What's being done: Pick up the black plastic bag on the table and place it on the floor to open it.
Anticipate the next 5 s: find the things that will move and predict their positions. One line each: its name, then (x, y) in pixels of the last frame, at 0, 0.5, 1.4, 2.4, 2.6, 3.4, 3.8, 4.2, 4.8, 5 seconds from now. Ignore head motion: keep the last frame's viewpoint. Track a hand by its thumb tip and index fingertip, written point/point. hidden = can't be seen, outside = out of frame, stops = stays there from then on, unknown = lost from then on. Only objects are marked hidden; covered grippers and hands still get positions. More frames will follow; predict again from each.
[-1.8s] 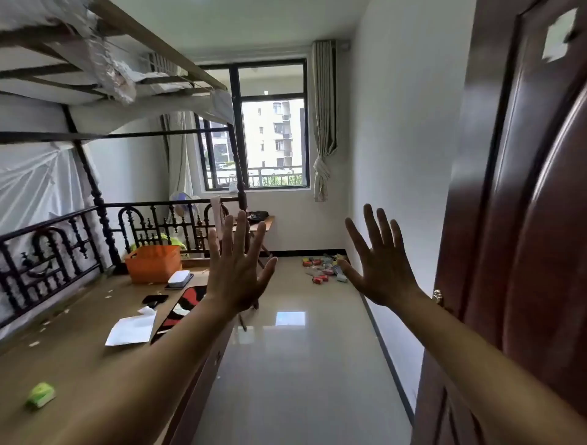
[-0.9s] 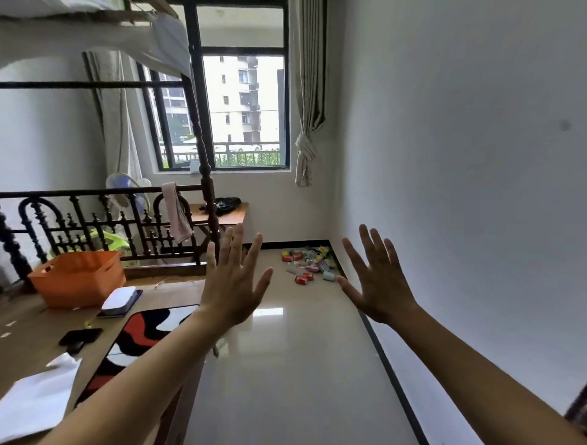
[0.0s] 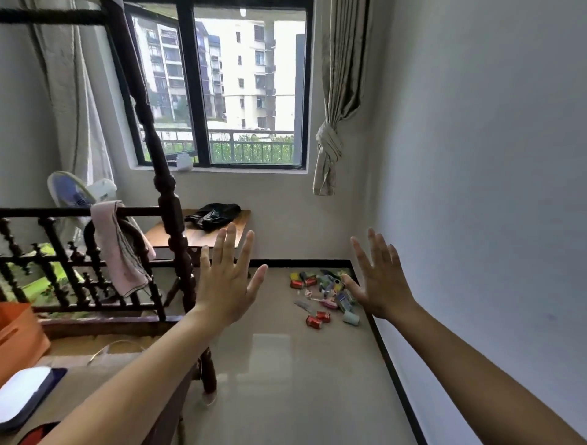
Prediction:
black plastic bag: (214, 217) (214, 217) (214, 217) (214, 217) (214, 217) (209, 224) (202, 228) (201, 233) (236, 213) (253, 211)
left hand: (263, 266)/(247, 234) (259, 208)/(251, 192) (222, 176)/(214, 171) (202, 213)/(196, 207) (202, 221)/(199, 218) (205, 210)/(203, 213) (220, 221)/(211, 222) (215, 232)/(203, 227) (235, 202)/(231, 204) (251, 211)/(247, 209)
right hand: (344, 275)/(356, 238) (306, 214)/(314, 196) (248, 177)/(250, 166) (218, 216)/(217, 209) (222, 225)/(218, 222) (226, 210)/(228, 216) (233, 217)/(231, 221) (222, 221)/(221, 222) (266, 202)/(265, 204) (286, 203)/(285, 207)

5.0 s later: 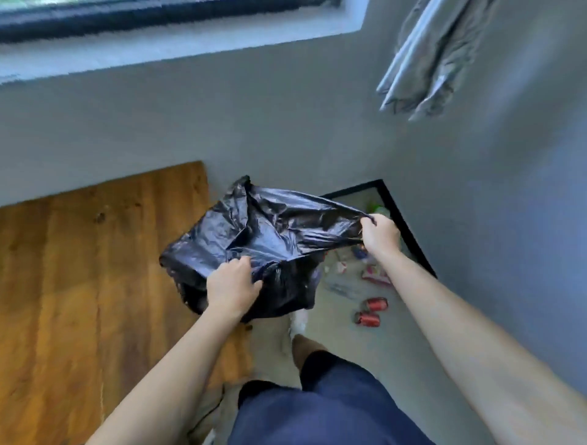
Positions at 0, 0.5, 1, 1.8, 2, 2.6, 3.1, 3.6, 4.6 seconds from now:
black plastic bag: (257, 248) (384, 261) (338, 278) (308, 277) (305, 274) (310, 275) (303, 282) (307, 264) (302, 282)
left hand: (264, 278)/(246, 270) (347, 269)/(342, 265) (329, 294)/(331, 283) (299, 258)/(298, 255) (295, 252)/(297, 250) (313, 256)/(314, 255) (313, 285)/(304, 289) (300, 281)/(302, 282) (307, 303)/(300, 285)
right hand: (366, 220)/(359, 225) (448, 260)/(471, 234) (369, 290)/(367, 283) (327, 260)/(327, 260) (325, 253)/(328, 250) (330, 255)/(329, 253) (314, 273)/(311, 266) (331, 275)/(327, 270) (315, 282)/(307, 271)

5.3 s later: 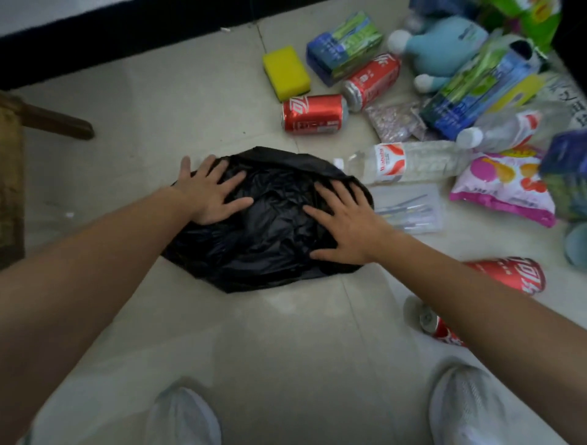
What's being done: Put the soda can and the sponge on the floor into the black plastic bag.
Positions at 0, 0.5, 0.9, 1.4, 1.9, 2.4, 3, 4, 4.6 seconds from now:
black plastic bag: (271, 220) (279, 232) (279, 232) (279, 232) (279, 232) (279, 232) (279, 232) (264, 191) (263, 197)
red soda can: (315, 114) (315, 114) (329, 111) (310, 114) (303, 72) (255, 176) (216, 207) (225, 199) (225, 199)
red soda can: (371, 82) (371, 82) (371, 82) (362, 71) (365, 74) (312, 131) (257, 210) (269, 197) (269, 197)
left hand: (253, 197)/(244, 172) (312, 103)/(301, 80) (346, 131)/(335, 83) (322, 123)/(306, 93) (332, 72)/(296, 64) (294, 148)/(280, 156) (210, 193)/(198, 190) (203, 189)/(182, 188) (209, 43)/(199, 33)
right hand: (309, 253)/(307, 206) (382, 174)/(382, 168) (405, 133)/(410, 120) (341, 58)/(390, 54) (347, 57)/(372, 59) (293, 127)/(325, 96) (238, 211)/(266, 172) (324, 175)/(333, 128) (289, 105)/(291, 100)

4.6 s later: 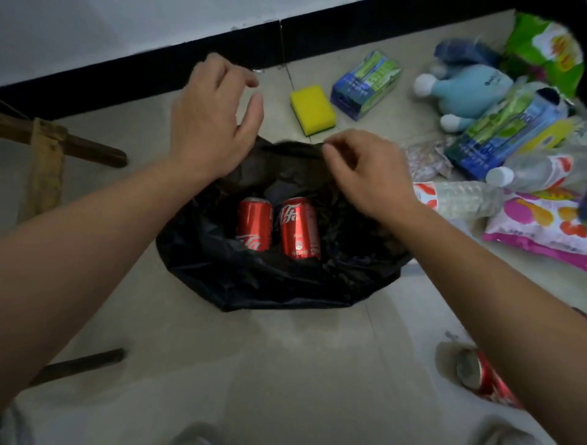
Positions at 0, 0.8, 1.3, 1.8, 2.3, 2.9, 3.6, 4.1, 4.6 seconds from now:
black plastic bag: (283, 229) (283, 229) (283, 229) (283, 229) (283, 229) (283, 229) (290, 253) (290, 254) (309, 253)
yellow sponge: (313, 110) (313, 110) (312, 117) (294, 82) (263, 147) (212, 184) (210, 240) (210, 236) (210, 230)
blue and green tissue pack: (366, 84) (366, 84) (388, 108) (389, 107) (386, 73) (306, 201) (333, 239) (338, 239) (344, 231)
left hand: (257, 88)/(246, 78) (309, 147)/(312, 123) (325, 138)/(298, 116) (298, 117)/(271, 85) (263, 164)/(246, 156) (224, 201)/(198, 195) (217, 275)/(210, 236) (255, 241)/(236, 233) (342, 249)/(344, 205)
right hand: (328, 145)/(327, 139) (341, 121)/(351, 81) (364, 133)/(384, 91) (367, 134)/(392, 85) (363, 96)/(412, 47) (295, 224)/(328, 188) (336, 271)/(336, 210) (371, 252)/(373, 247) (419, 235)/(410, 229)

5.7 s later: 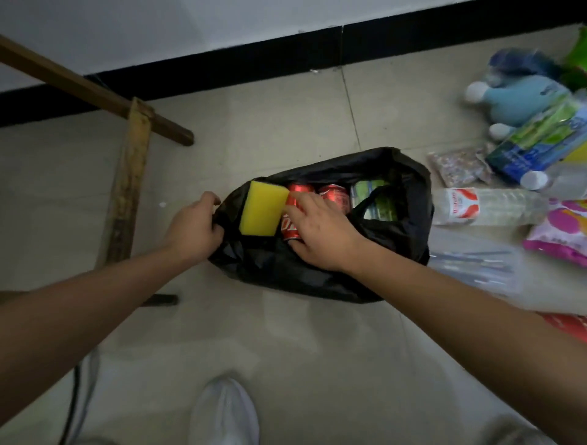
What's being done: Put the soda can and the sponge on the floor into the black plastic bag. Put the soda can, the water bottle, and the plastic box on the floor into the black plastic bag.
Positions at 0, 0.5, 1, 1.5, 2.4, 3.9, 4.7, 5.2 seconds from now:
black plastic bag: (323, 228) (326, 229) (322, 233) (330, 233) stops
yellow sponge: (263, 208) (263, 233) (273, 237) (287, 243) stops
red soda can: (564, 325) (564, 325) (564, 325) (564, 325) outside (362, 260) (368, 271) (368, 271)
red soda can: (520, 379) (520, 379) (520, 379) (520, 379) (520, 379) (309, 276) (314, 277) (314, 277)
left hand: (215, 224)/(214, 201) (194, 191)/(208, 194) (331, 230)/(317, 179) (357, 210)/(342, 180) (562, 277)/(553, 251) (305, 299)/(312, 252) (358, 244)/(353, 211) (502, 223)/(511, 182)
right hand: (291, 243)/(287, 205) (278, 246)/(257, 229) (363, 229)/(369, 187) (374, 268)/(407, 201) (545, 312)/(551, 325) (345, 282)/(355, 225) (410, 233)/(413, 213) (484, 304)/(509, 266)

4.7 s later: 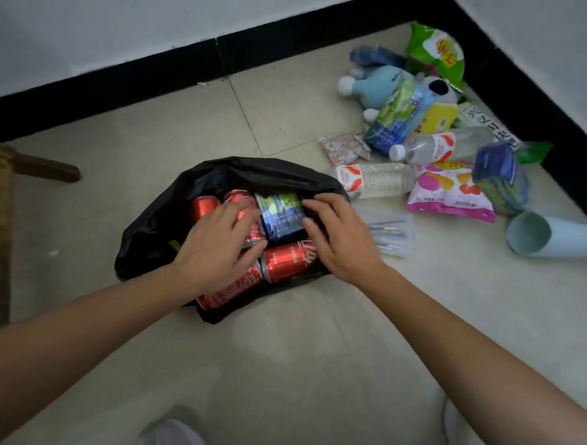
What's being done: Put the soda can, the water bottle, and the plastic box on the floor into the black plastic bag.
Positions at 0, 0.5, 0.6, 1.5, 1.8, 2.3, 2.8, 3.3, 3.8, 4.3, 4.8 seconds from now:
black plastic bag: (234, 234) (234, 234) (234, 234) (234, 234) (234, 234) (234, 234) (237, 248) (238, 248) (242, 240) (251, 243) (249, 220)
clear water bottle with red label: (369, 180) (369, 180) (379, 178) (307, 45) (221, 161) (202, 250) stops
translucent plastic box: (383, 231) (383, 231) (386, 234) (365, 152) (307, 138) (249, 200) (270, 200) (254, 220) (258, 220) (265, 218) (265, 218)
left hand: (263, 242)/(255, 212) (381, 193)/(381, 157) (380, 193)/(380, 153) (319, 56)/(275, 18) (234, 170)/(199, 130) (193, 211)/(195, 202) (176, 244)/(145, 249) (212, 156)/(199, 187) (245, 229)/(258, 196) (274, 223)/(253, 181) (282, 231)/(267, 180)
right hand: (306, 220)/(308, 200) (388, 265)/(400, 227) (396, 268)/(409, 236) (354, 185)/(390, 163) (298, 165)/(337, 135) (245, 225)/(282, 180) (256, 223)/(300, 185) (275, 231)/(274, 204) (349, 179)/(341, 168) (303, 196)/(303, 182) (305, 113)/(309, 112)

